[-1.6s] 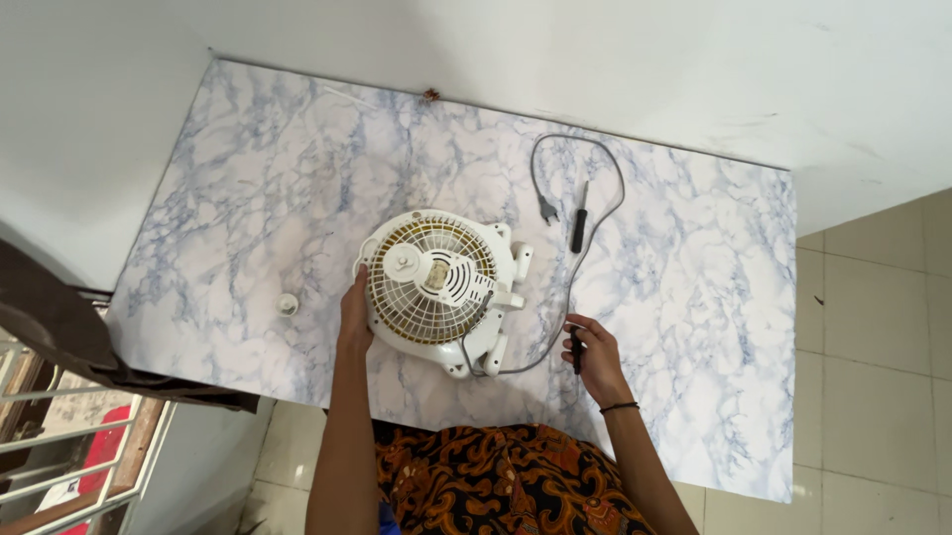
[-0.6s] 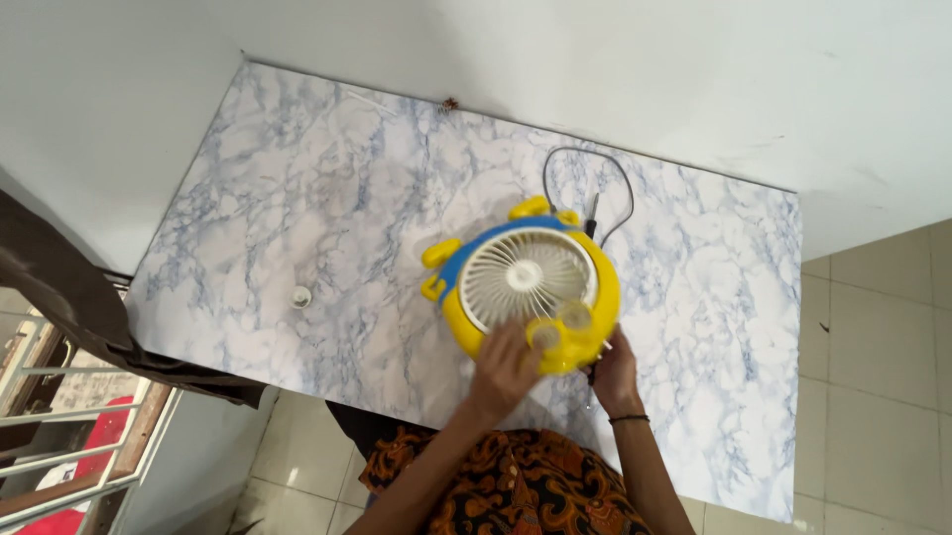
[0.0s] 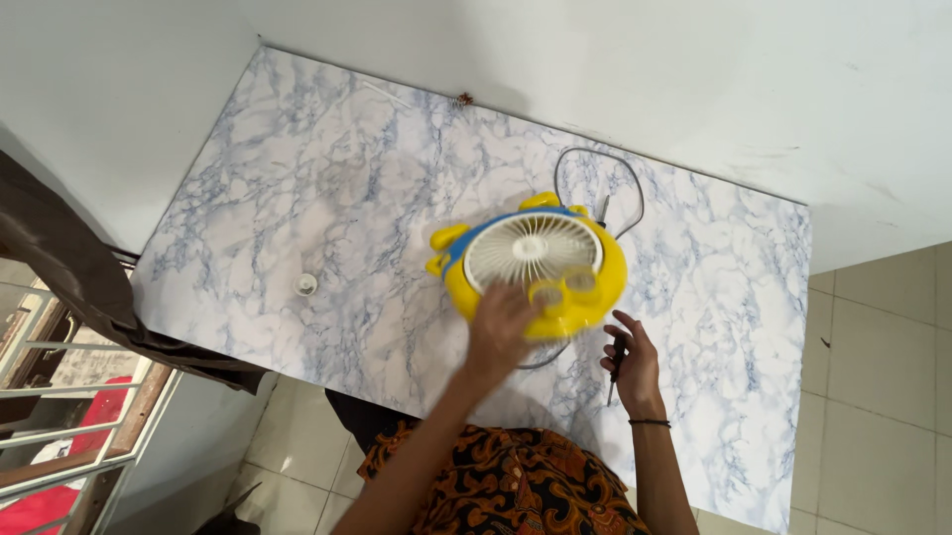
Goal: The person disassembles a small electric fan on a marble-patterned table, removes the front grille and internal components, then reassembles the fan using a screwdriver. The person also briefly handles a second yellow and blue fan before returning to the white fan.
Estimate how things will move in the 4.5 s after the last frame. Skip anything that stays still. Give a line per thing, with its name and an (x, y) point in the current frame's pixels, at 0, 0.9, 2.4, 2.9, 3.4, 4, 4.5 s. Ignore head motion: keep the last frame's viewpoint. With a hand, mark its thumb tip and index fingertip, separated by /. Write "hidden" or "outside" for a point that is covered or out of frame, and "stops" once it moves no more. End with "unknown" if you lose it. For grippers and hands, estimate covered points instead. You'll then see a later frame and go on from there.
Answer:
small white and yellow electric fan: (530, 267) (485, 171) (483, 199) (483, 199) (483, 199) (483, 199) (489, 191)
black-handled screwdriver: (616, 361) (545, 306) (488, 360) (477, 365) (544, 363) stops
left hand: (559, 334)/(552, 299) (471, 155)/(440, 130) (451, 358)/(457, 349) (422, 357)/(425, 355) (286, 300)/(279, 301) (268, 309)/(268, 309) (454, 214)/(408, 168)
right hand: (639, 324)/(615, 314) (531, 301)/(533, 292) (463, 357)/(464, 325) (448, 349)/(449, 332) (523, 347)/(526, 339) stops

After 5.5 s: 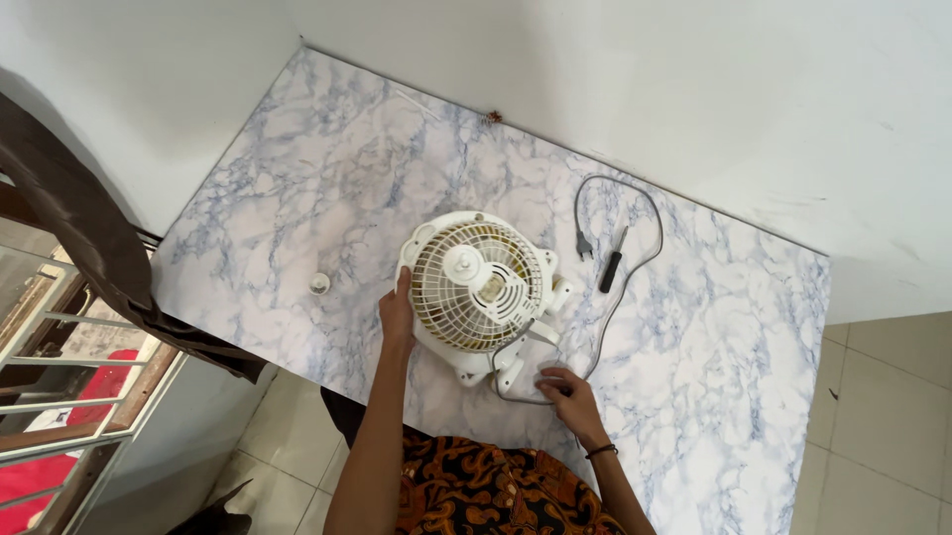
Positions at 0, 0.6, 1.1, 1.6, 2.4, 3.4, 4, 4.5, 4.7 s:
black-handled screwdriver: (564, 392) (592, 400) (619, 307) (599, 368) (586, 370) (564, 354) (551, 360) (535, 349) (546, 350)
grey power cord with plug: (640, 266) (643, 256) stops
left hand: (405, 270)/(419, 282) (394, 273)/(411, 296) (396, 283)/(415, 296) (404, 297)/(382, 293) (512, 363)/(510, 336) (511, 367)/(511, 343) (510, 371)/(512, 348) (535, 370)/(533, 354) (538, 361)/(541, 353)
right hand: (544, 384)/(540, 371) (573, 401)/(564, 396) (605, 295)/(612, 296) (591, 359)/(598, 336) (583, 349)/(576, 348) (554, 354)/(562, 344) (539, 360)/(548, 352) (526, 336)/(544, 340) (533, 343)/(552, 343)

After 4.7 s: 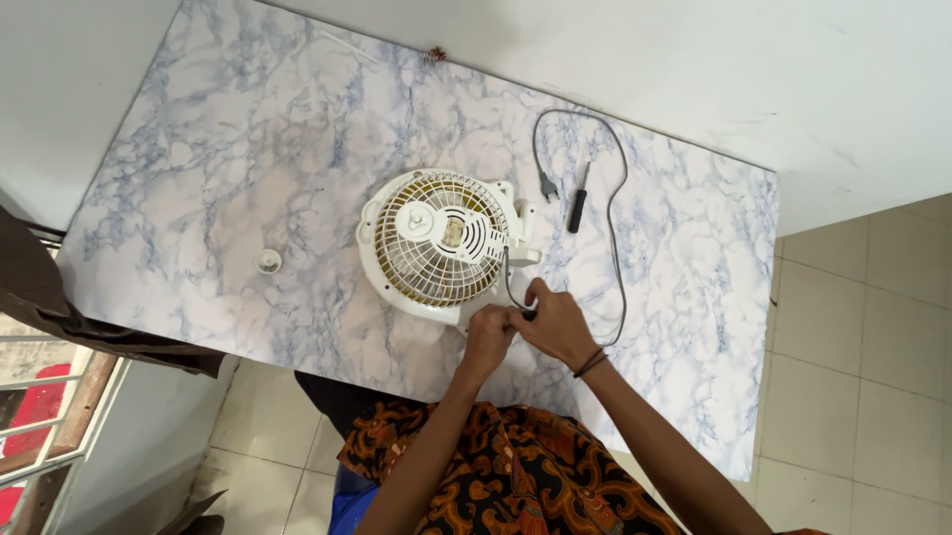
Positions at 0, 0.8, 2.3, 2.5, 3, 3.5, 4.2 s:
left hand: (517, 324)/(519, 316) (521, 323)/(519, 311) (521, 331)/(523, 312) (520, 324)/(511, 312) (528, 329)/(528, 306) (529, 323)/(513, 303) (525, 316)/(510, 292)
right hand: (512, 308)/(531, 306) (522, 325)/(516, 307) (539, 322)/(513, 313) (523, 325)/(516, 308) (524, 326)/(518, 317) (520, 324)/(532, 314) (524, 323)/(520, 302)

